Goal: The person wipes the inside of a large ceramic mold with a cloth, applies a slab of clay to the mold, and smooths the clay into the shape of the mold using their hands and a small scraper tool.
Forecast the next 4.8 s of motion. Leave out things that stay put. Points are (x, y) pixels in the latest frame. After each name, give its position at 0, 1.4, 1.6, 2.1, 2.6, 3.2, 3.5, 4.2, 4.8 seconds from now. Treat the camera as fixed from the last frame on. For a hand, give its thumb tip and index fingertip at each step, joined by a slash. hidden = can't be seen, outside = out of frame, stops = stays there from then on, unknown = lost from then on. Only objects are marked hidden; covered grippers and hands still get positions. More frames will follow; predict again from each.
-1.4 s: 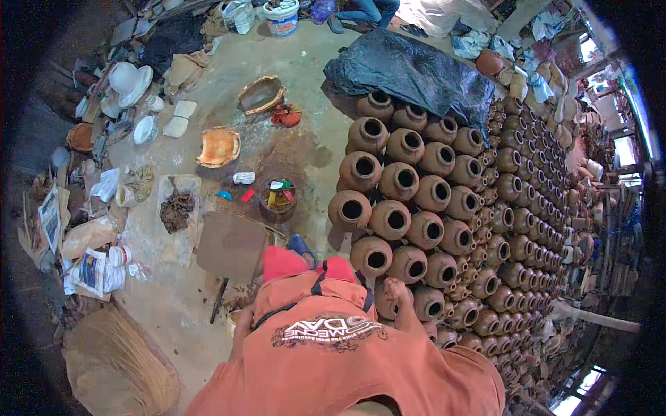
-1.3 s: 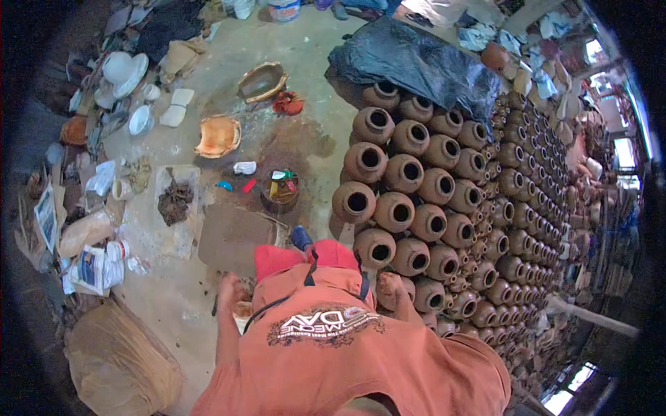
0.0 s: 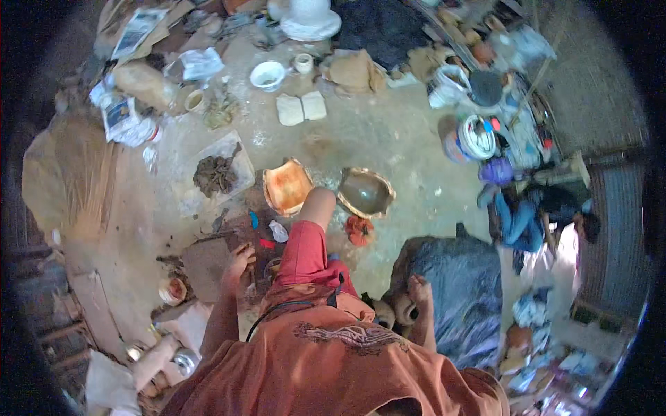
orange-stained mold half: (287, 186) (287, 186) (287, 186) (285, 188) (284, 193) (292, 203) (283, 215) (286, 203) (291, 211)
red-orange cloth bundle: (360, 230) (360, 230) (360, 230) (360, 230) (360, 230) (360, 230) (350, 239) (304, 216) (292, 189)
left hand: (249, 248)/(250, 243) (259, 179)/(265, 189) (292, 164)/(295, 170) (300, 169)/(314, 174) (298, 179)/(310, 190) (305, 195)/(318, 201) (301, 194)/(312, 201) (308, 200)/(312, 206) (318, 200)/(316, 205)
right hand: (413, 276)/(411, 276) (204, 108)/(208, 101) (196, 136)/(197, 130) (262, 188)/(258, 194) (264, 200)/(260, 209) (323, 229)/(323, 238) (358, 228)/(361, 234) (293, 216)/(295, 219) (285, 193)/(288, 198)

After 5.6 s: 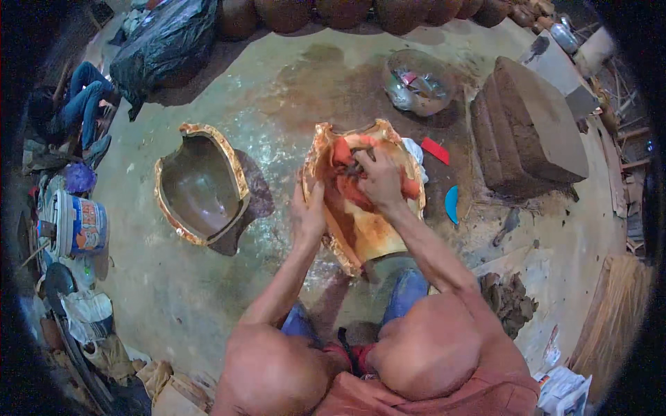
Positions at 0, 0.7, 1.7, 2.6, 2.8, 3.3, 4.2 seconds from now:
orange-stained mold half: (362, 200) (368, 191) (362, 199) (330, 205) (322, 206) stops
red-orange cloth bundle: (356, 172) (390, 222) (339, 153) (256, 111) (253, 116) (261, 115) (261, 115)
red rectangular scraper: (435, 151) (435, 151) (435, 151) (435, 151) (435, 151) (432, 149) (489, 158)
left hand: (316, 184)/(302, 172) (343, 192)/(311, 168) (326, 217)/(302, 181) (294, 230)/(278, 201) (287, 236)/(274, 207) (269, 243)/(257, 223) (353, 247)/(302, 210)
right hand: (363, 179)/(361, 163) (398, 224)/(393, 206) (354, 144)/(355, 123) (251, 89)/(251, 72) (246, 108)/(249, 92) (438, 150)/(444, 143) (493, 169)/(493, 157)

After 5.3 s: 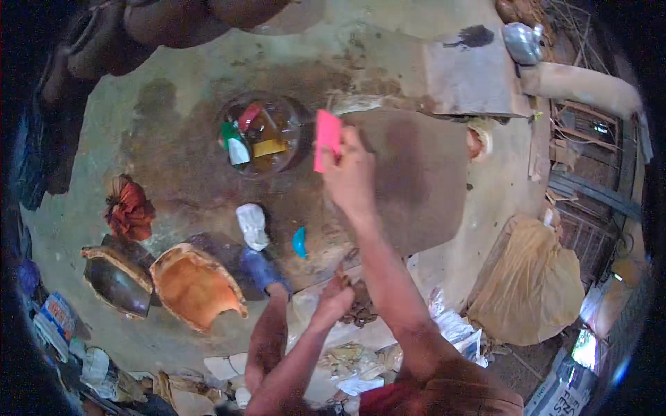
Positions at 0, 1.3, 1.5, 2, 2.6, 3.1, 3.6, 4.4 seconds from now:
red rectangular scraper: (327, 140) (368, 235) (374, 268) (389, 239) (407, 206) (444, 133) (451, 161) (457, 224)
left hand: (368, 284)/(356, 266) (340, 261)/(356, 253) (337, 263)/(352, 253) (346, 263)/(372, 249) (352, 261)/(371, 251) (353, 260)/(373, 251) (349, 263)/(369, 254) (350, 259)/(358, 252)
right hand: (329, 145)/(338, 135) (390, 242)/(376, 231) (396, 263)/(387, 252) (406, 242)/(396, 231) (426, 210)/(419, 201) (452, 151)/(448, 144) (465, 172)/(465, 170) (458, 238)/(458, 232)

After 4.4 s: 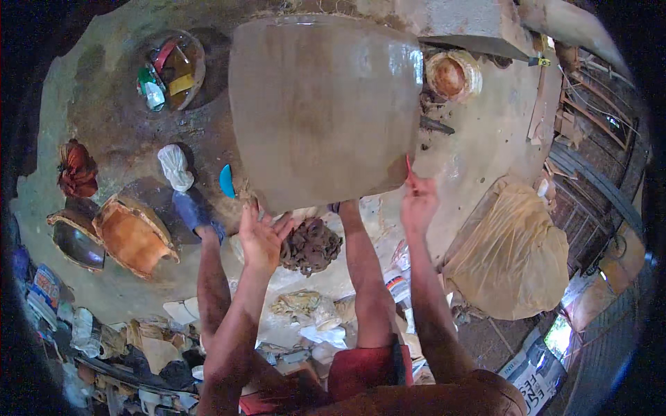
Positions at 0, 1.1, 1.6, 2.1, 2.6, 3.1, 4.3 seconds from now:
red rectangular scraper: (409, 166) hidden hidden hidden hidden hidden (212, 154)
long black clay-cutting bar: (437, 126) (425, 120) (441, 167) (507, 211) (519, 195) (563, 103) (271, 21)
left hand: (241, 204)/(267, 193) (174, 222)/(178, 219) (352, 245)/(333, 225) (483, 165)/(476, 160) (486, 149)/(485, 149) (479, 244)/(472, 231) (164, 92)/(168, 61)
right hand: (406, 184)/(407, 177) (420, 119)/(422, 119) (426, 173)/(434, 175) (476, 286)/(473, 274) (483, 278)/(480, 264) (523, 205)/(523, 194) (423, 56)/(404, 33)

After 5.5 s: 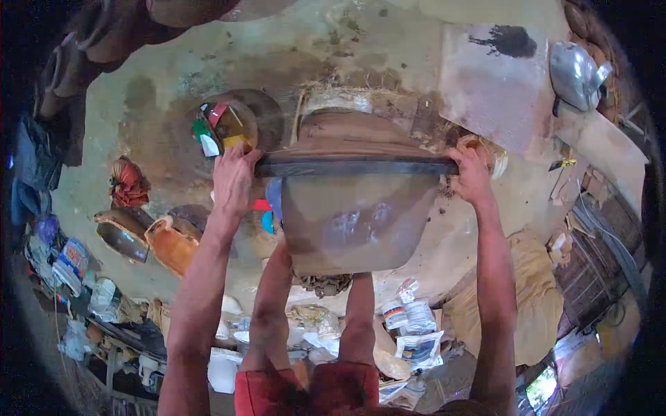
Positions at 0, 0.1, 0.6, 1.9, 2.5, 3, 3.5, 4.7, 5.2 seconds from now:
long black clay-cutting bar: (354, 164) (359, 166) (361, 170) (346, 275) (344, 289) (447, 240) (448, 212) stops
thin clay slab: hidden hidden hidden (349, 199) (349, 199) (349, 199) (346, 207) (294, 278) (233, 341)
left hand: (254, 184)/(260, 154) (258, 182)/(264, 153) (255, 180)/(260, 153) (276, 271)/(275, 261) (312, 286)/(324, 268) (423, 180)/(456, 170) (411, 178)/(434, 173) (257, 355)/(279, 342) (196, 365)/(198, 358)
right hand: (459, 176)/(448, 154) (458, 178)/(450, 156) (452, 185)/(447, 163) (410, 270)/(410, 259) (404, 305)/(408, 299) (423, 236)/(420, 240) (394, 239)/(396, 233) (335, 358)/(343, 351) (276, 379)/(267, 373)

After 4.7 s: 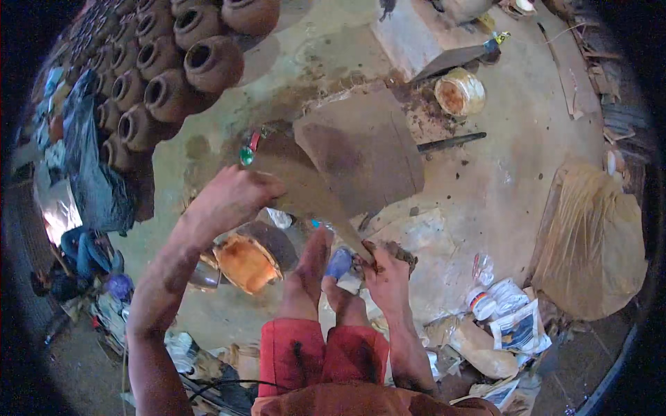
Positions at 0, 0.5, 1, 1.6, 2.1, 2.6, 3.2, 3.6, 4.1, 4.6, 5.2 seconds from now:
thin clay slab: (307, 192) (279, 300) (224, 282) (253, 256) (254, 250) (249, 254) (254, 247) (255, 258) (253, 256) stops
left hand: (260, 204)/(277, 192) (240, 327)/(241, 315) (208, 316)/(205, 304) (251, 300)/(249, 292) (243, 286)/(227, 279) (248, 284)/(230, 278) (215, 262)/(213, 250) (224, 257)/(214, 249) (224, 263)/(204, 262) (227, 263)/(211, 259) (232, 266)/(216, 264)
right hand: (363, 262)/(367, 249) (314, 317)/(302, 306) (252, 292)/(239, 286) (286, 280)/(278, 276) (286, 257)/(293, 241) (274, 268)/(276, 259) (257, 224)/(265, 216) (242, 249)/(233, 243) (256, 243)/(253, 227) (259, 244)/(250, 235) (265, 247)/(257, 236)

